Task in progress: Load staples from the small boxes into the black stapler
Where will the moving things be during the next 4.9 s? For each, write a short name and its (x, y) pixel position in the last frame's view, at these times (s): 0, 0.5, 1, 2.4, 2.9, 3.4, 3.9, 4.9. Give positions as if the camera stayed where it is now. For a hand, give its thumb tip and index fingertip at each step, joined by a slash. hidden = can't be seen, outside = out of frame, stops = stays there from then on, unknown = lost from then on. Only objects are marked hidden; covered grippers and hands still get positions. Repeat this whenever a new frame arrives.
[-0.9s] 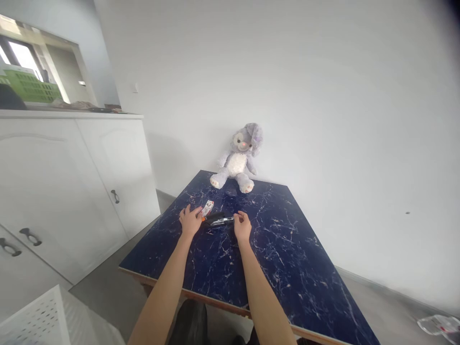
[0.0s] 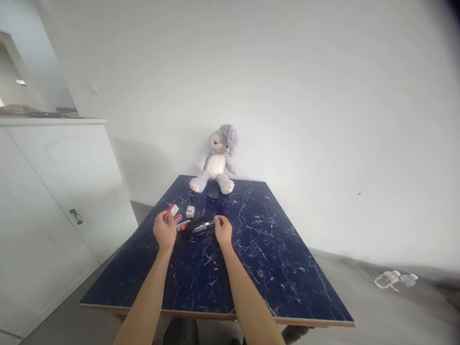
red and white staple box: (172, 211) (189, 209) (197, 218) (202, 216) (201, 216) (223, 217) (216, 223) (202, 234)
left hand: (172, 215)/(169, 211) (183, 215)/(184, 207) (192, 220)/(193, 215) (199, 222)/(198, 215) (199, 223)/(198, 217) (194, 224)/(195, 220) (198, 227)/(197, 222) (178, 226)/(180, 223)
right hand: (217, 217)/(215, 217) (218, 216)/(217, 215) (215, 216)/(213, 212) (210, 216)/(207, 212) (204, 220)/(205, 211) (225, 217)/(227, 214) (210, 224)/(211, 212) (203, 239)/(205, 227)

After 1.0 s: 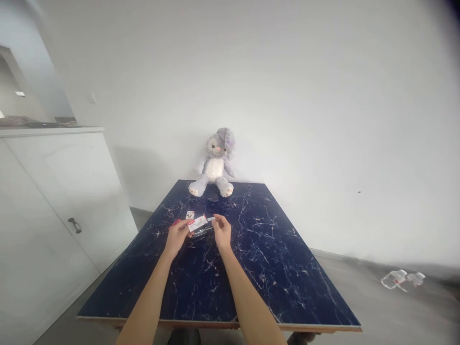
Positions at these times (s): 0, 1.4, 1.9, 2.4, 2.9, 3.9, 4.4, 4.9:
black stapler: (202, 231) (202, 231) (202, 231) (205, 230) (199, 228) (187, 233) stops
red and white staple box: (197, 223) (202, 221) (201, 221) (223, 222) (217, 227) (203, 240) (205, 232) (200, 238)
left hand: (192, 225)/(193, 221) (199, 227)/(198, 220) (199, 228)/(198, 222) (194, 229)/(195, 225) (198, 233)/(197, 227) (178, 232)/(180, 229) (180, 240)/(183, 231) (175, 234)/(175, 237)
right hand: (215, 220)/(213, 217) (210, 221)/(207, 216) (204, 226)/(205, 216) (226, 221)/(227, 218) (210, 229)/(211, 217) (204, 245)/(206, 232) (202, 235)/(209, 226) (199, 239)/(197, 234)

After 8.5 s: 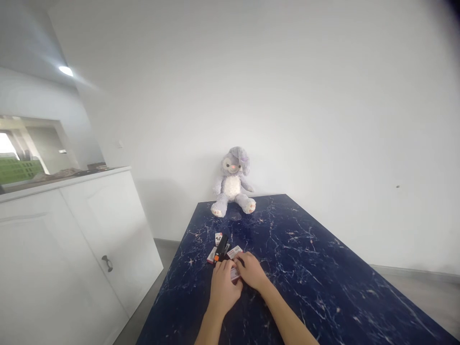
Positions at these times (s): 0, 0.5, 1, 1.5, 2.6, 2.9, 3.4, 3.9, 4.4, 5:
black stapler: (222, 247) (222, 247) (222, 247) (227, 242) (273, 263) (280, 266) (274, 270) (280, 271) stops
red and white staple box: (234, 252) (234, 252) (232, 254) (233, 252) (280, 291) stops
red and white staple box: (234, 273) (229, 268) (224, 265) (242, 294) stops
left hand: (235, 277)/(237, 271) (227, 272)/(230, 270) (225, 264)/(216, 248) (225, 251)/(223, 235) (266, 259)/(269, 250) (270, 274)/(271, 256) (259, 268)/(262, 266) (259, 268)/(263, 266) (258, 268)/(262, 265) (269, 281)/(266, 267)
right hand: (238, 259)/(235, 264) (238, 256)/(235, 261) (240, 258)/(237, 249) (241, 254)/(237, 247) (284, 277)/(271, 252) (287, 279)/(277, 262) (282, 273)/(282, 269) (287, 266)/(282, 261) (295, 243)/(281, 255) (296, 243)/(283, 256)

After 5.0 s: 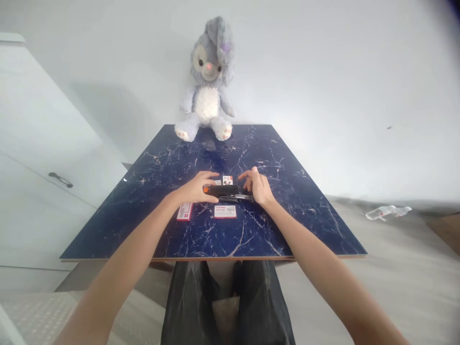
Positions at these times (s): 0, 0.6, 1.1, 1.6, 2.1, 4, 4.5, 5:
black stapler: (225, 193) (215, 187) stops
red and white staple box: (225, 212) (225, 212) (225, 207) (225, 195) (233, 168) (224, 176) (224, 176) (227, 170)
left hand: (216, 200)/(219, 189) (205, 173)/(206, 173) (199, 178)/(200, 176) (203, 170)/(207, 174) (208, 172)/(213, 165) unknown
right hand: (256, 166)/(239, 180) (233, 187)/(242, 197) (221, 211)/(225, 208) (223, 201)/(223, 193) (233, 175)/(233, 167) (226, 184)/(227, 169) (226, 184)/(226, 170) (229, 178)/(231, 165)

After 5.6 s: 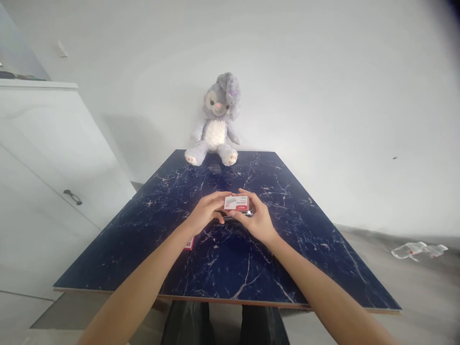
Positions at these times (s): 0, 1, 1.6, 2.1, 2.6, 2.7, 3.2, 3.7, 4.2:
red and white staple box: (236, 203) (234, 202) (230, 198) (232, 199) (230, 202) (231, 202) (223, 196) stops
left hand: (225, 199)/(231, 193) (224, 202)/(223, 201) (222, 195)/(219, 198) (226, 199)/(223, 197) (224, 198)/(223, 199) (225, 199)/(224, 199) (212, 190)/(213, 192) stops
right hand: (232, 212)/(238, 194) (244, 200)/(234, 199) (236, 206)/(240, 191) (236, 208)/(240, 195) (233, 211)/(235, 196) (234, 211)/(235, 195) (235, 208)/(238, 192) (238, 208)/(232, 201) (243, 201)/(238, 199)

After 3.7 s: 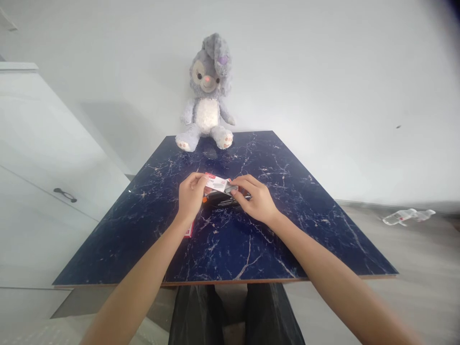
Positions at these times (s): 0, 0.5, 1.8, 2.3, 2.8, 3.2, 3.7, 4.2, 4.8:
black stapler: (220, 199) (220, 199) (220, 199) (220, 199) (220, 199) (220, 199) (220, 199) (235, 198) (230, 197)
red and white staple box: (217, 183) (218, 185) (222, 181) (224, 180) (231, 184) (232, 185) (243, 205) (231, 214) (231, 214)
left hand: (208, 176)/(210, 180) (207, 175)/(208, 179) (213, 179)/(208, 172) (216, 181)/(214, 176) (227, 190)/(222, 184) (231, 193)/(226, 186) (241, 211)/(248, 198) (226, 198)/(231, 189) (223, 202)/(226, 184)
right hand: (236, 192)/(229, 186) (241, 185)/(235, 183) (245, 177)/(240, 178) (246, 175)/(241, 176) (246, 176)/(239, 180) (246, 176)/(240, 179) (251, 175)/(249, 166) (249, 179)/(246, 175) (246, 184)/(244, 178)

